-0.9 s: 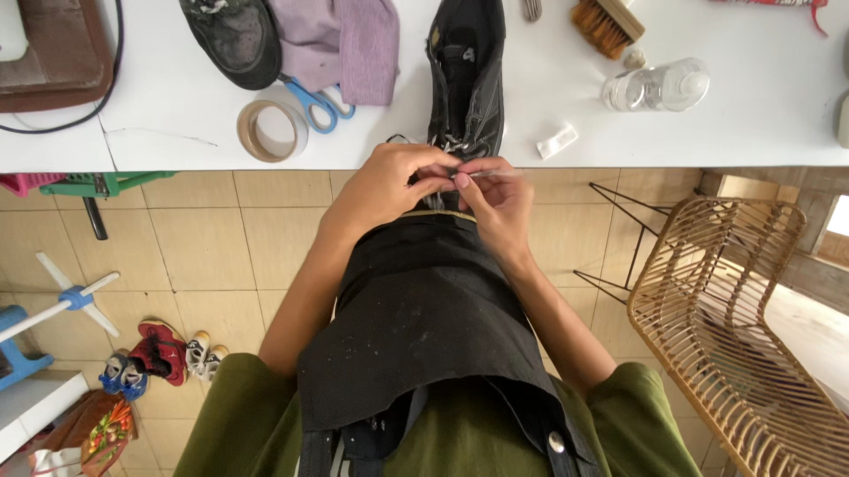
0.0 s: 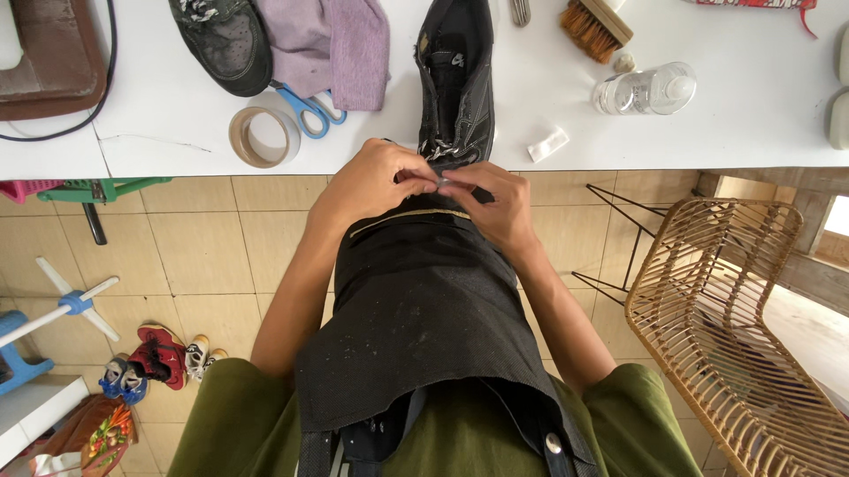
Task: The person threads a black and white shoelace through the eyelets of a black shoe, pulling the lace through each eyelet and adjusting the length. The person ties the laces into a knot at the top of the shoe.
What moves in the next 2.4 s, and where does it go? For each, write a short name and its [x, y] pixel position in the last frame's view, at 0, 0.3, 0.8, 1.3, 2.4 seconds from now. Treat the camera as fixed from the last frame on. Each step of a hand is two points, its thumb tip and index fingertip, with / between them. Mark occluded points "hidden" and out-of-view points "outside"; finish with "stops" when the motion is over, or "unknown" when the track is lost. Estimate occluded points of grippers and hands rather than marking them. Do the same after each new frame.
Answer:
black and white shoelace: [440, 178] [438, 189] [442, 179] [454, 162] [446, 135]
left hand: [437, 190]/[436, 186] [448, 200]/[446, 193] [449, 188]/[446, 180] [456, 173]/[451, 165] [454, 132]/[457, 129]
right hand: [441, 184]/[442, 174] [441, 190]/[438, 191] [446, 184]/[441, 179] [459, 167]/[458, 166] [456, 131]/[456, 117]

